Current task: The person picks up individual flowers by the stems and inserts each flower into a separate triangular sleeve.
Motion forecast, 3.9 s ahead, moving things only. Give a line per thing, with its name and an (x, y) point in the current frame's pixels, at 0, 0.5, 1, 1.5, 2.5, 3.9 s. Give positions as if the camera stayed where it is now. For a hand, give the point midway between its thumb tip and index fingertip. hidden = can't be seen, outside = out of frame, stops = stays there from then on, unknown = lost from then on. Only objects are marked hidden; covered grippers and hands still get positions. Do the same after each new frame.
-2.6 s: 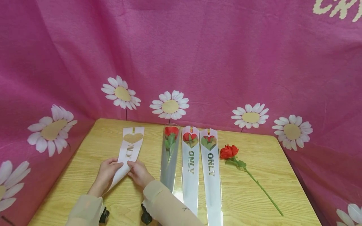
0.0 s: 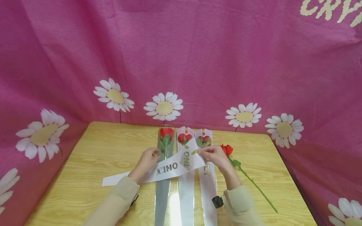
white triangular flower sleeve with heart window: (156, 172) (148, 173) (147, 173) (146, 174) (144, 178) (144, 179)
left hand: (163, 153) (188, 152) (182, 152) (180, 152) (178, 157) (178, 158)
right hand: (200, 151) (186, 156) (188, 157) (192, 158) (234, 134) (232, 158)

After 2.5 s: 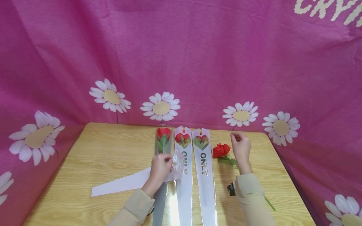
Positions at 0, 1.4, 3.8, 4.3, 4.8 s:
red rose with green stem: (231, 161) (228, 160) hidden hidden (241, 133)
left hand: (175, 156) (176, 158) (178, 157) (180, 157) (183, 159)
right hand: (231, 133) (229, 157) unknown

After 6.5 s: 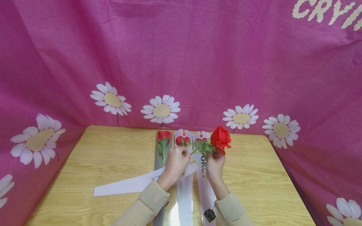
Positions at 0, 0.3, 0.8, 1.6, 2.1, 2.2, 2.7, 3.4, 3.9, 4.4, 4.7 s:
white triangular flower sleeve with heart window: (146, 181) (147, 181) (147, 179) (144, 174) (146, 174) (146, 173) (149, 169) (159, 165) stops
red rose with green stem: (208, 145) (203, 147) (198, 152) (196, 154) (195, 153) (195, 151) (192, 145) (184, 138) stops
left hand: (190, 150) (190, 148) (190, 147) (189, 145) (189, 146) (189, 145) (185, 140) (175, 132) (175, 134) (173, 130) (173, 129)
right hand: (208, 145) (203, 148) (200, 152) (197, 153) (198, 153) (199, 153) (198, 141) (195, 138) (192, 136) (191, 134) (197, 127)

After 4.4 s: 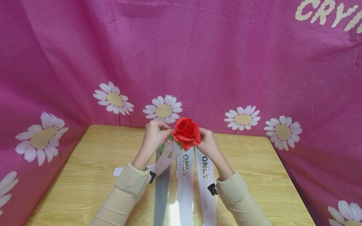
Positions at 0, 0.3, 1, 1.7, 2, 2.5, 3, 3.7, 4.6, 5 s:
white triangular flower sleeve with heart window: (162, 164) (162, 163) (157, 162) (136, 164) (136, 161) (136, 160) (136, 162) (140, 161) (143, 163) (137, 165)
red rose with green stem: (184, 137) (185, 137) (179, 137) (177, 140) (176, 142) (175, 144) (173, 146) (178, 149) (176, 157) (171, 155)
left hand: (175, 130) (175, 129) (176, 128) (178, 128) (179, 130) (180, 131) (180, 132) (184, 134) (189, 137) (181, 140)
right hand: (193, 135) (199, 127) (186, 140) (179, 145) (179, 145) (179, 146) (179, 147) (188, 153) (175, 162) (174, 161)

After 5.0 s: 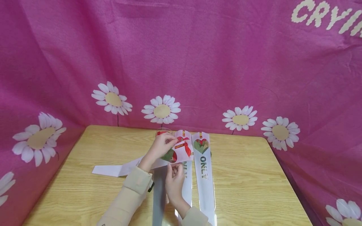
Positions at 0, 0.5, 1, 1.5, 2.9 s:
white triangular flower sleeve with heart window: (136, 165) (143, 164) (137, 167) (136, 168) hidden
red rose with green stem: (170, 155) (166, 151) (160, 143) (153, 140) hidden
left hand: (180, 140) (164, 146) (154, 144) (145, 144) unknown
right hand: (173, 161) (170, 157) (168, 149) (162, 144) unknown

